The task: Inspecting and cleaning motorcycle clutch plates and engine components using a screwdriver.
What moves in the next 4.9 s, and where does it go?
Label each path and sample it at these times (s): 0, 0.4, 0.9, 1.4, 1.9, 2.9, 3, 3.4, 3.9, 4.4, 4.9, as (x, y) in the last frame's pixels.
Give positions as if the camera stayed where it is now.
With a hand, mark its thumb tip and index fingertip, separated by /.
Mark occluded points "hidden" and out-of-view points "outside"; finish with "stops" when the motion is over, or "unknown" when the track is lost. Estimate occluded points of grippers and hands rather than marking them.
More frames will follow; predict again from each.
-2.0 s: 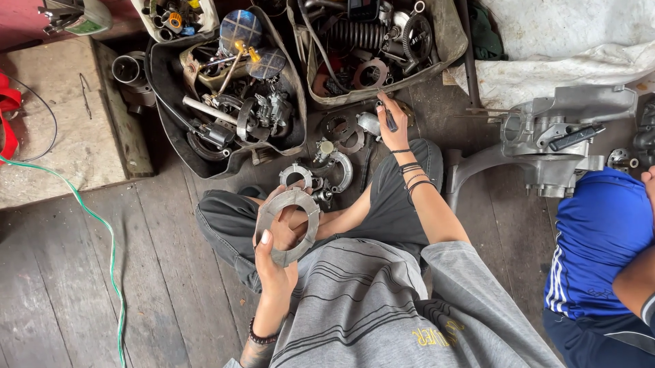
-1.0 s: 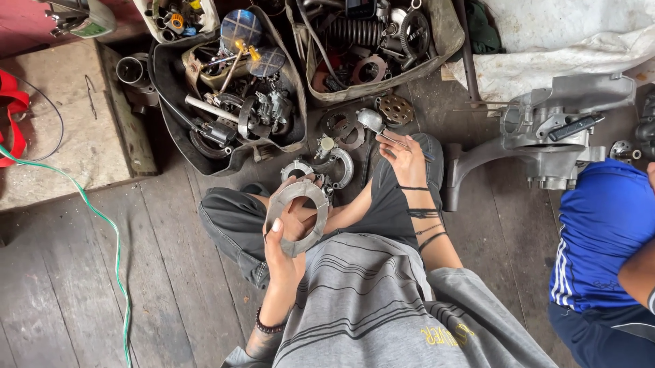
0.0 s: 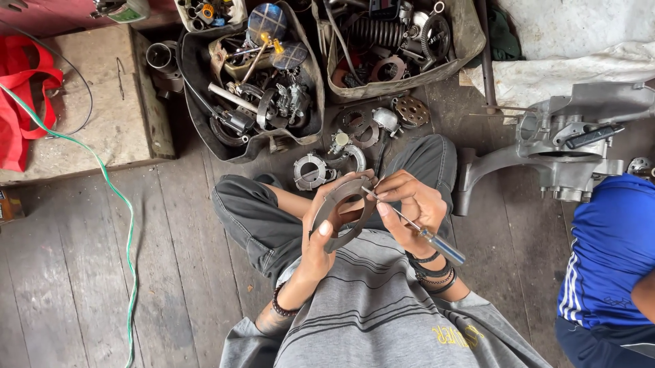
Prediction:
ring-shaped clutch plate: (342, 213) (340, 216) (345, 218) (363, 222) (355, 222) (348, 222) (348, 221) (361, 229) (370, 232) (367, 231) (364, 230)
blue-handled screwdriver: (418, 228) (411, 237) (415, 242) (433, 251) (423, 247) (415, 243) (410, 249) (433, 249) (440, 258) (434, 262) (428, 263)
left hand: (329, 225)/(355, 176) (327, 229)/(350, 188) (338, 238)/(357, 193) (358, 249)/(375, 199) (353, 246)/(355, 191) (351, 251)/(347, 195) (351, 250)/(350, 192) (370, 263)/(367, 206) (380, 270)/(380, 211) (377, 268)/(374, 215) (377, 265)/(375, 205)
right hand: (378, 201)/(377, 199) (372, 206)/(373, 209) (376, 208)/(379, 212) (397, 210)/(396, 213) (388, 215)/(398, 217) (381, 215)/(390, 216) (377, 220)/(387, 223) (401, 219)/(407, 220) (406, 227)/(413, 229) (399, 232)/(407, 233) (395, 230)/(407, 234)

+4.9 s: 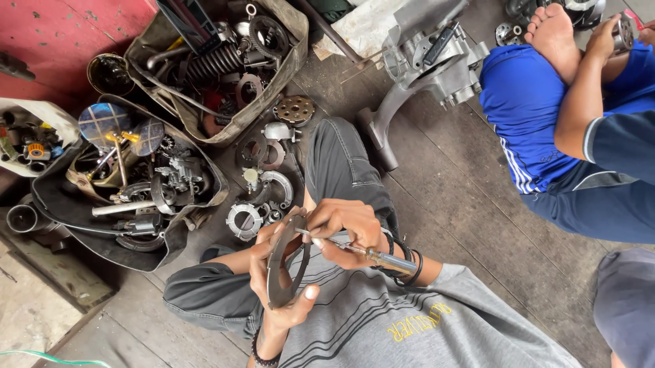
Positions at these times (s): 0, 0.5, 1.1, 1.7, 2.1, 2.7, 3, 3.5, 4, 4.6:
blue-handled screwdriver: (359, 250) (364, 239) (364, 239) (363, 246) (360, 244) (361, 243) (361, 243) (359, 250) (360, 239) (363, 236)
right hand: (316, 241)/(324, 239) (320, 225)/(326, 225) (322, 232)/(325, 232) (319, 238)/(322, 238) (314, 240)/(320, 237) (314, 235)/(322, 235) (315, 238)/(321, 235) (314, 242)/(322, 240) (316, 232)/(319, 230) (316, 229)/(323, 228)

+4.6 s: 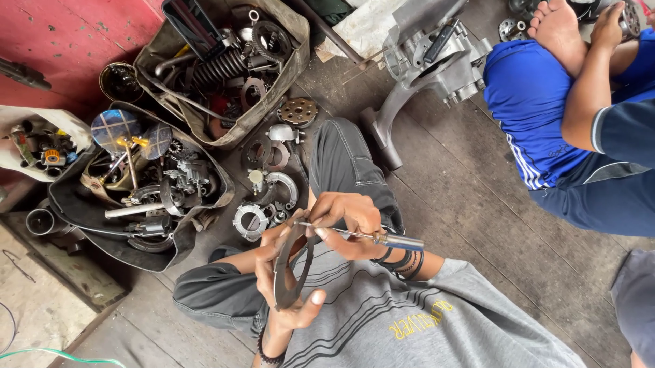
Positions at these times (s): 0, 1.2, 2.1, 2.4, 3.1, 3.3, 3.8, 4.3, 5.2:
ring-shaped clutch plate: (294, 262) (293, 264) (304, 264) (301, 242) (299, 242) (296, 247) (300, 234) (287, 238) (281, 252)
blue-handled screwdriver: (364, 236) (361, 242) (363, 236) (375, 215) (352, 225) (351, 228) (355, 217) (343, 226) (343, 232)
left hand: (324, 288)/(290, 236) (320, 290)/(289, 235) (330, 283)/(302, 234) (287, 263)/(294, 230) (250, 265)/(278, 229) (267, 263)/(292, 213) (268, 242)/(291, 196) (269, 244)/(277, 201) (264, 259)/(276, 217)
right hand: (318, 230)/(325, 228) (314, 233)/(322, 233) (319, 228)/(322, 228) (335, 199)/(337, 192) (317, 222)/(302, 218) (313, 226)/(303, 218) (312, 215)/(308, 213) (302, 225)/(300, 224) (302, 231)/(303, 231)

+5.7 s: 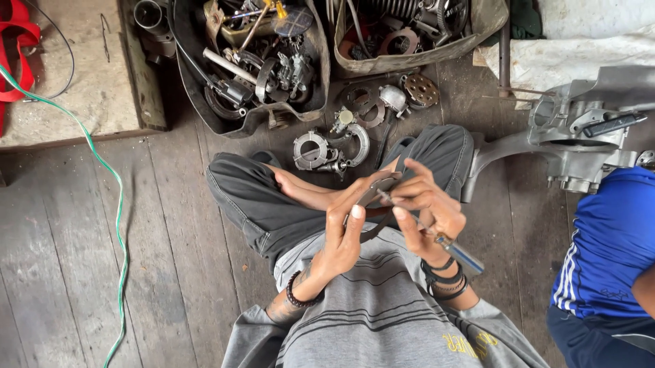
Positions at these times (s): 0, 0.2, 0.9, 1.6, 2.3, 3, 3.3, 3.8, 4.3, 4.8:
ring-shaped clutch plate: (372, 204) (372, 205) (387, 205) (381, 207) (380, 210) (377, 208) (367, 198) (372, 196) (353, 193) (370, 219)
blue-handled screwdriver: (433, 234) (429, 234) (449, 225) (442, 230) (444, 230) (437, 234) (466, 223) (444, 215) (459, 222) (445, 233)
left hand: (357, 203)/(390, 174) (357, 201)/(391, 172) (353, 204)/(364, 186) (357, 192)/(389, 163) (362, 199)/(397, 165) (359, 193)/(398, 169) (325, 177)/(381, 147) (326, 185)/(378, 136) (307, 208)/(356, 132) (344, 205)/(404, 158)
right hand: (395, 203)/(394, 205) (396, 203)/(394, 204) (422, 196)/(417, 193) (401, 201)/(400, 203) (405, 198)/(404, 201) (400, 201)/(398, 204) (438, 188)/(427, 187) (408, 193)/(399, 201) (455, 193)/(422, 167) (404, 211)/(404, 192)

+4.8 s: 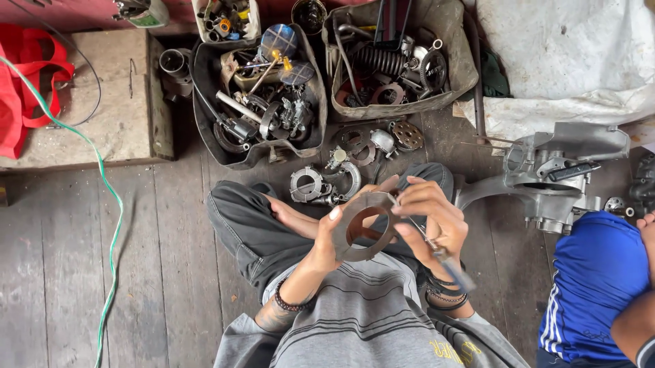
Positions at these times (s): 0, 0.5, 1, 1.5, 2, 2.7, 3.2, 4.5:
ring-shaped clutch plate: (365, 226) (368, 227) (366, 231) (372, 233) (371, 231) (373, 237) (363, 235) (359, 235)
blue-handled screwdriver: (431, 244) (451, 236) (438, 246) (441, 250) (441, 245) (443, 245) (434, 243) (430, 241)
left hand: (344, 211)/(394, 176) (344, 213)/(394, 184) (360, 224)/(391, 184) (376, 221)/(398, 187) (355, 222)/(395, 186) (359, 226)/(396, 189) (351, 221)/(391, 196) (348, 222)/(386, 197)
right hand: (395, 224)/(394, 210) (407, 222)/(389, 207) (392, 225)/(376, 211) (400, 228)/(382, 212) (392, 217)/(383, 212) (395, 219)/(383, 210) (390, 222)/(373, 209) (386, 218)/(369, 207)

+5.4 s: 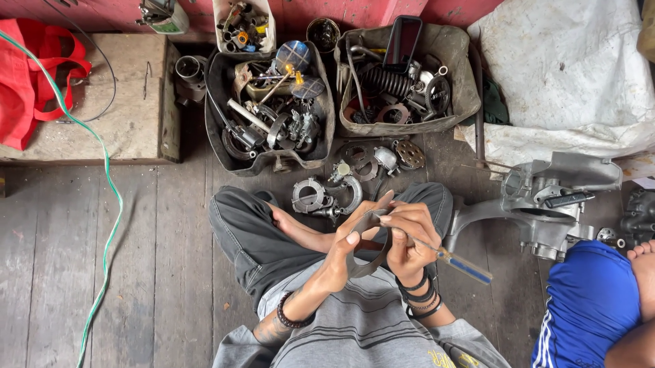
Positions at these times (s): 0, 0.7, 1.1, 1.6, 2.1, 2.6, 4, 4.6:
ring-shaped clutch plate: (368, 242) (369, 243) (369, 242) (374, 242) (369, 241) (375, 238) (358, 279) (347, 283)
blue-handled screwdriver: (436, 250) (434, 254) (434, 255) (433, 249) (426, 265) (415, 262) (441, 283) (420, 248)
left hand: (360, 229)/(395, 204) (358, 231)/(394, 202) (355, 227)/(393, 208) (371, 240)/(401, 210) (358, 228)/(391, 194) (367, 231)/(395, 191) (358, 284)/(360, 232) (330, 285)/(365, 247)
right hand: (396, 225)/(380, 215) (398, 229)/(381, 215) (396, 229)/(380, 217) (399, 221)/(384, 210) (392, 235)/(380, 221) (391, 240)/(381, 219) (397, 281)/(381, 282) (402, 263)/(406, 284)

